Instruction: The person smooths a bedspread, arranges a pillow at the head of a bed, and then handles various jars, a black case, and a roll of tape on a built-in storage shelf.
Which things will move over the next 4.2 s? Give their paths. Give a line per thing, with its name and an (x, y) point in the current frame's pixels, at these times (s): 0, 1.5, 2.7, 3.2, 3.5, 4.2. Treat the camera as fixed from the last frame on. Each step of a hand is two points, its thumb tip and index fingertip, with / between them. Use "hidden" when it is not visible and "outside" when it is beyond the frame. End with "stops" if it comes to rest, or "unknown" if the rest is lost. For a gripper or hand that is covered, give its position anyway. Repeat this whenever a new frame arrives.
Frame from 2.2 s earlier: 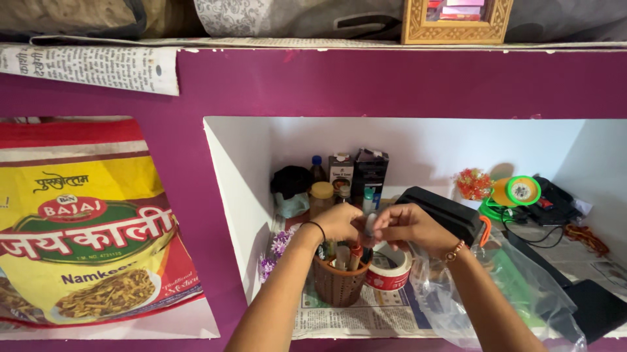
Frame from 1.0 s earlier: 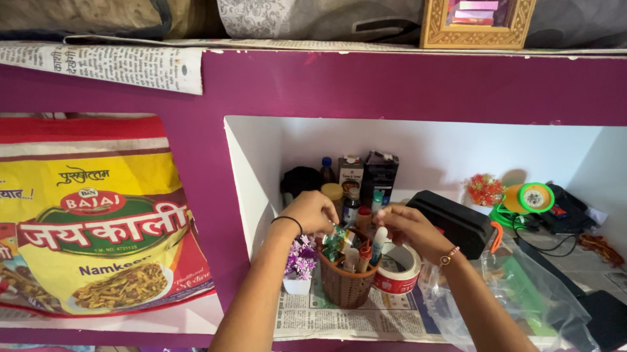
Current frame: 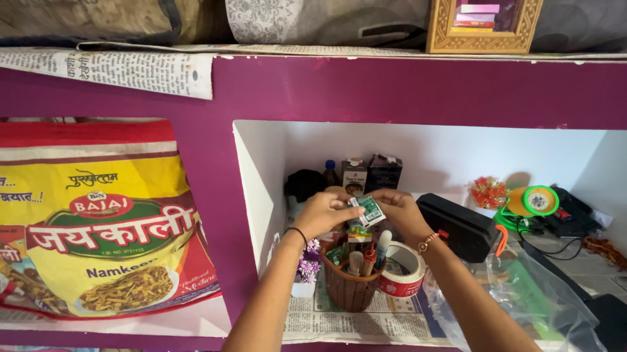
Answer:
strip of green sachets: (365, 215) (351, 224) (348, 244) (343, 260) hidden hidden
left hand: (362, 212)/(349, 206) (355, 208)/(354, 205) (347, 241)/(346, 231) (349, 250)/(347, 242) (340, 245)/(347, 245) (337, 255)/(347, 247)
right hand: (372, 204)/(365, 201) (368, 216)/(361, 209) (364, 236)/(355, 228) (362, 240)/(355, 237) (359, 241)/(356, 241) (366, 251)/(352, 243)

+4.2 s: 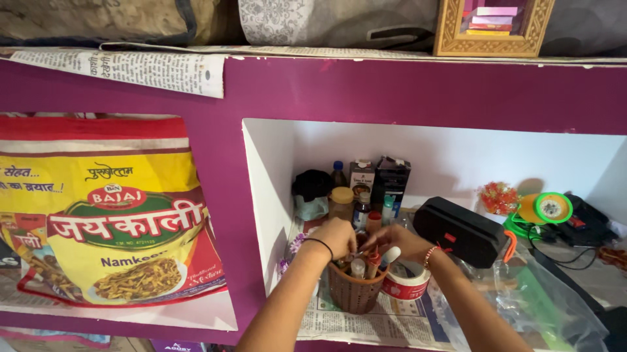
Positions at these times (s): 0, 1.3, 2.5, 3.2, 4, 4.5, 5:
brown woven plastic basket: (357, 285) (318, 226) (314, 217) (316, 218) (315, 216) (315, 216) (302, 219)
jar with yellow lid: (341, 204) (341, 204) (341, 204) (341, 204) (344, 211) (344, 228) (346, 243)
left hand: (346, 259)/(356, 250) (328, 244)/(327, 242) (317, 210)/(316, 218) (320, 215)/(321, 216) (322, 215)/(321, 214) (317, 216)/(318, 215) (324, 216)/(323, 214)
right hand: (375, 256)/(362, 248) (335, 216)/(336, 213) (329, 239)/(334, 204) (325, 238)/(332, 209) (341, 212)/(357, 195) (345, 222)/(359, 213) (342, 249)/(350, 225)

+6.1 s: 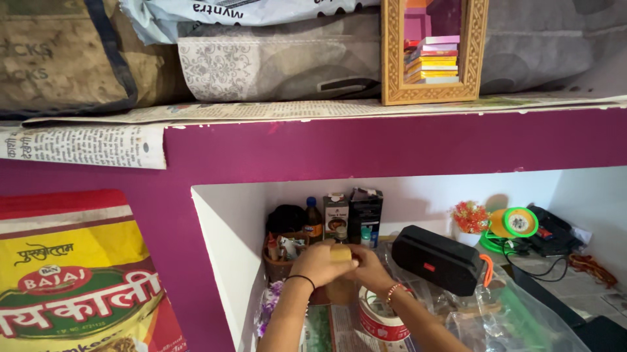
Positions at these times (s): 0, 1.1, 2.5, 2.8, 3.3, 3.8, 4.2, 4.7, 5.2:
jar with yellow lid: (340, 274) (320, 244) hidden (321, 235) stops
left hand: (352, 264)/(336, 251) (332, 243)/(325, 226) (330, 224)/(327, 216) (342, 230)/(341, 222) (340, 239)/(340, 226) (344, 228)/(344, 221) (352, 254)/(354, 252) (355, 258)/(353, 249) (353, 252)/(351, 245)
right hand: (337, 275)/(337, 249) (350, 299)/(345, 291) (349, 303)/(345, 293) (349, 301)/(343, 292) (349, 304)/(345, 291) (350, 305)/(345, 293) (347, 302)/(341, 288) (348, 301)/(342, 292) (342, 304)/(339, 290)

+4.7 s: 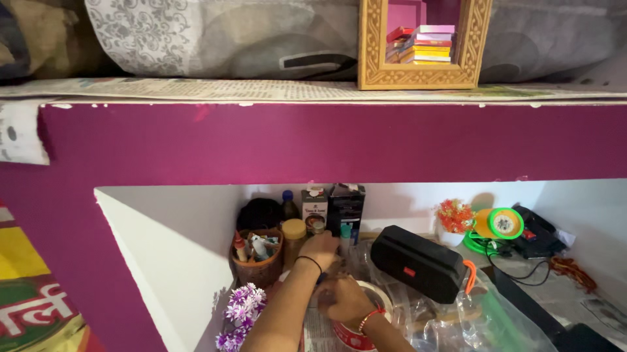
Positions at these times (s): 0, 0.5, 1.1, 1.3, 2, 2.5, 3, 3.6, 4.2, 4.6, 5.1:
tiny jar with blue lid: (322, 277) (322, 277) (322, 277) (322, 277) (322, 277) (322, 277) (322, 277) (315, 246) (308, 218) (301, 218) (299, 220)
left hand: (335, 258)/(333, 249) (333, 252)/(331, 244) (348, 238)/(345, 237) (355, 238)/(358, 235) (357, 234)/(354, 230) (357, 234)/(358, 235) (336, 229)/(345, 224) (322, 274)/(322, 263) (310, 221)/(309, 206) (300, 223)/(302, 217) (314, 246)/(319, 234)
right hand: (324, 306)/(318, 296) (317, 311)/(314, 295) (319, 309)/(310, 285) (317, 309)/(312, 290) (314, 308)/(314, 290) (319, 306)/(315, 288) (320, 301)/(318, 295) (323, 293)/(321, 284) (328, 293)/(328, 290) (329, 294)/(329, 292) (334, 292)/(335, 288)

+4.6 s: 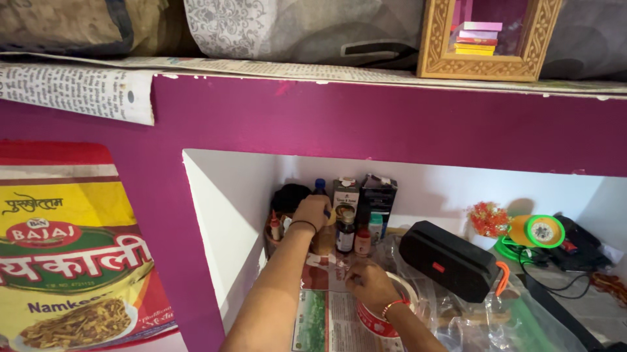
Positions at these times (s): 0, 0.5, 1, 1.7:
purple flowers in white pot: (280, 283) (280, 283) (273, 287) (337, 280)
left hand: (325, 215)/(328, 209) (340, 235)/(345, 225) (301, 290)/(300, 261) (352, 255)/(348, 242)
right hand: (350, 284)/(350, 282) (356, 283)/(356, 279) (354, 276)/(354, 274) (338, 293)/(339, 255)

